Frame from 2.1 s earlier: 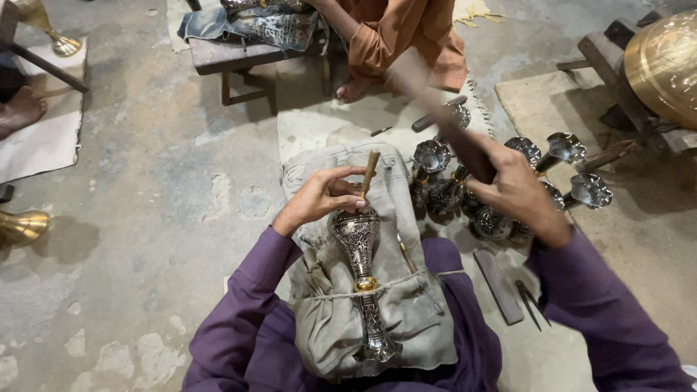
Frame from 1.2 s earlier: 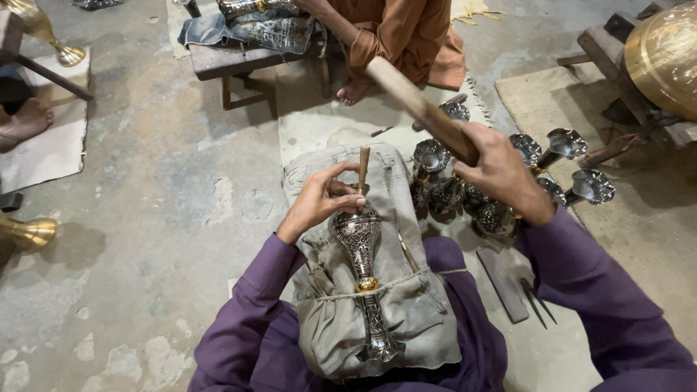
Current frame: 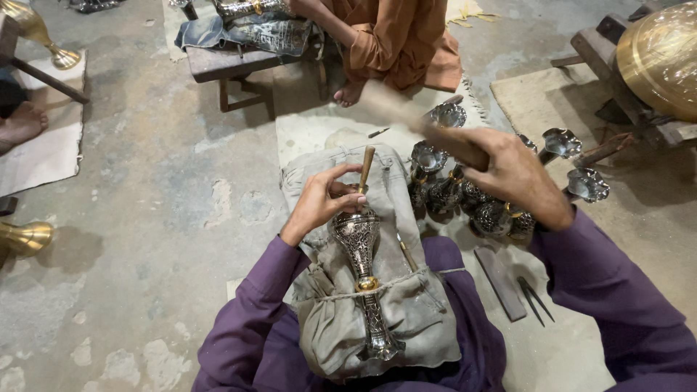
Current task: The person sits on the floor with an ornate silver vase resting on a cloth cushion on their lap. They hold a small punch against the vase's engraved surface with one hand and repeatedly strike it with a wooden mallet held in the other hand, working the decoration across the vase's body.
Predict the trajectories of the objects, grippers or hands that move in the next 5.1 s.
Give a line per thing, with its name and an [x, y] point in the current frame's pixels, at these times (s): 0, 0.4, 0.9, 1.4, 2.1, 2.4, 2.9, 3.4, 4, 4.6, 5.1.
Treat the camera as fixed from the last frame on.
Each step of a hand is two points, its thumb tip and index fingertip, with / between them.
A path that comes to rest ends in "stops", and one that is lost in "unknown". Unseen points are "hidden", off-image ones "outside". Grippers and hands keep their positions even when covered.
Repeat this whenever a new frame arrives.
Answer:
flat wooden mallet: [427, 126] [425, 153] [424, 153] [427, 154] [428, 188] [437, 164] [444, 160] [436, 138] [438, 131] [433, 151] [436, 148]
small brass-colored punch: [365, 173] [366, 173] [366, 174] [364, 174] [376, 176] [379, 179] [369, 172] stops
left hand: [362, 197]/[364, 167] [362, 198]/[363, 166] [362, 199]/[363, 167] [361, 200]/[362, 169] [368, 203]/[375, 170] [368, 204]/[379, 173] [368, 199]/[369, 170] stops
right hand: [464, 173]/[450, 131] [467, 183]/[447, 142] [468, 180]/[449, 144] [472, 184]/[452, 145] [464, 210]/[443, 175] [476, 197]/[467, 151] [480, 196]/[465, 154] [476, 176]/[457, 135] [471, 183]/[452, 141] [475, 183]/[456, 143] [470, 183]/[455, 143]

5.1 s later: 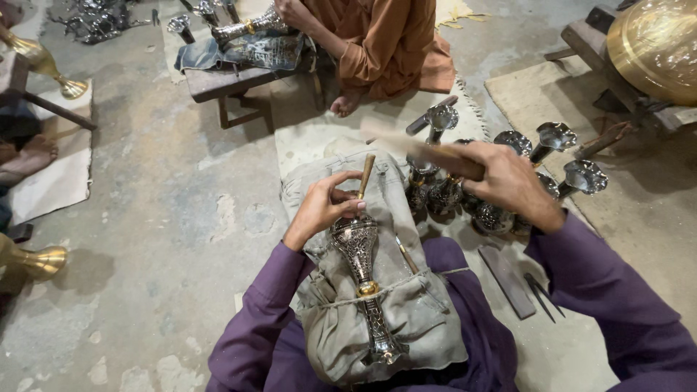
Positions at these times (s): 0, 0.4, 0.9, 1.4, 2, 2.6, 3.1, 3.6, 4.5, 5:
flat wooden mallet: [427, 150] [422, 163] [408, 301] [382, 338] [466, 296] [432, 198] [389, 162] [368, 113] [369, 111] [391, 131]
small brass-colored punch: [365, 179] [366, 179] [289, 251] [335, 288] [298, 245] [333, 186] stops
left hand: [363, 204]/[362, 174] [362, 205]/[364, 176] [312, 264]/[289, 242] [358, 304]/[330, 281] [313, 261]/[290, 232] [339, 209]/[340, 179] [340, 208]/[338, 173] stops
right hand: [463, 183]/[445, 144] [463, 187]/[444, 147] [430, 336]/[420, 310] [421, 360]/[406, 327] [436, 326]/[439, 311] [443, 255]/[445, 220] [431, 188]/[412, 150] [421, 145]/[391, 104] [425, 142]/[398, 105] [437, 154]/[411, 128]

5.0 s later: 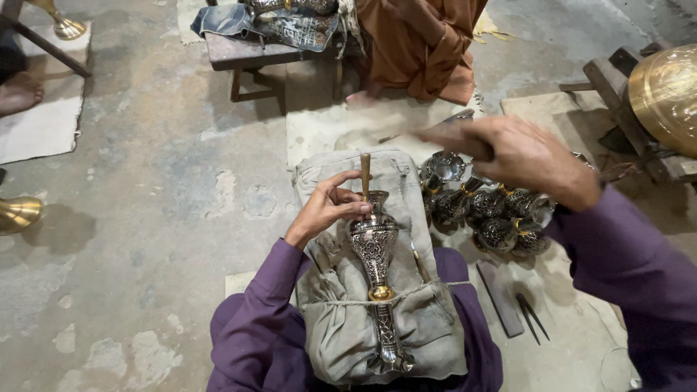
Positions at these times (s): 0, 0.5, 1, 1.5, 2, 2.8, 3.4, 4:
flat wooden mallet: [436, 136] [421, 151] [417, 150] [418, 155] [417, 158] [426, 167] [428, 157] [427, 148]
left hand: [367, 203]/[367, 170] [367, 205]/[369, 172] [366, 206]/[368, 173] [366, 209]/[371, 175] [366, 213]/[377, 181] [370, 209]/[376, 176] stops
right hand: [480, 167]/[456, 136] [479, 174]/[447, 137] [480, 172]/[448, 141] [475, 185]/[449, 146] [471, 186]/[443, 146] [464, 191]/[448, 159] [479, 186]/[452, 144] [484, 164]/[456, 141]

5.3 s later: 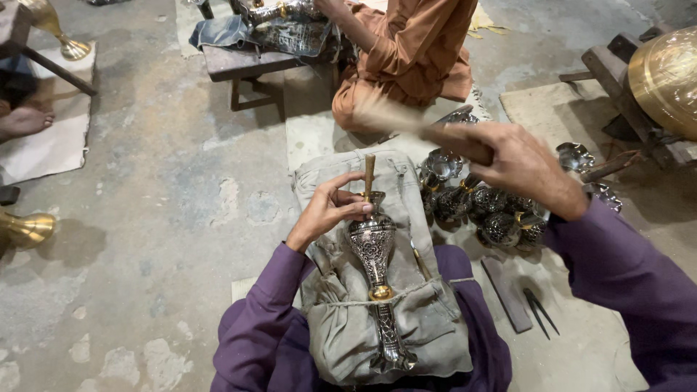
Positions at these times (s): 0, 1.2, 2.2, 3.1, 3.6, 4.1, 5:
flat wooden mallet: [427, 131] [427, 187] [441, 141] [439, 163] [440, 165] [446, 156] [441, 181]
small brass-colored punch: [368, 181] [376, 181] [376, 181] [378, 182] [378, 182] [373, 184] [389, 192]
left hand: [365, 204]/[369, 175] [373, 205]/[377, 176] [372, 206]/[375, 176] [370, 206]/[376, 177] [370, 208]/[375, 179] [368, 208]/[372, 179] [377, 216]/[392, 187]
right hand: [471, 166]/[449, 128] [473, 208]/[439, 170] [485, 181]/[465, 139] [487, 196]/[462, 155] [491, 199]/[466, 157] [485, 195]/[470, 150] [484, 212]/[469, 181]

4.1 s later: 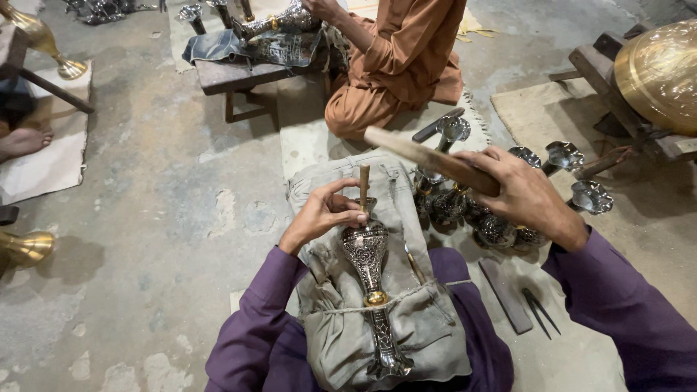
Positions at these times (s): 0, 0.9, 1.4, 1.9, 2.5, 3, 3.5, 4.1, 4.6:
flat wooden mallet: [433, 160] [431, 184] [429, 195] [444, 129] [429, 176] [426, 137] [426, 160] [426, 143] [428, 136]
small brass-colored punch: [364, 191] [380, 197] [375, 190] [380, 191] [366, 186] [366, 186] [367, 185] stops
left hand: [360, 214]/[363, 185] [368, 222]/[382, 193] [369, 214]/[376, 184] [371, 216]/[380, 186] [366, 209]/[367, 180] stops
right hand: [474, 197]/[456, 153] [475, 214]/[458, 183] [459, 218]/[437, 185] [464, 189]/[456, 140] [452, 195]/[429, 166] [467, 172]/[441, 139] [476, 181]/[446, 156] [471, 178]/[448, 141] [463, 177]/[443, 135]

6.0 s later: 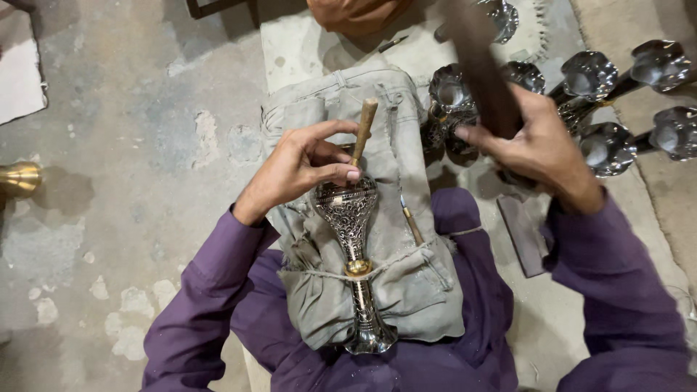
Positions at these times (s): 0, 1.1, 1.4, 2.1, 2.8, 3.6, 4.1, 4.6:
flat wooden mallet: [481, 71] [409, 90] [415, 84] [418, 96] [416, 95] [422, 93] [433, 95] [471, 43]
right hand: [465, 133]/[481, 120] [453, 126]/[452, 86] [464, 128]/[465, 96] [467, 142]/[465, 112] [462, 139]/[456, 103] [456, 142]/[457, 90] [485, 138]/[465, 88] [495, 121]/[479, 58]

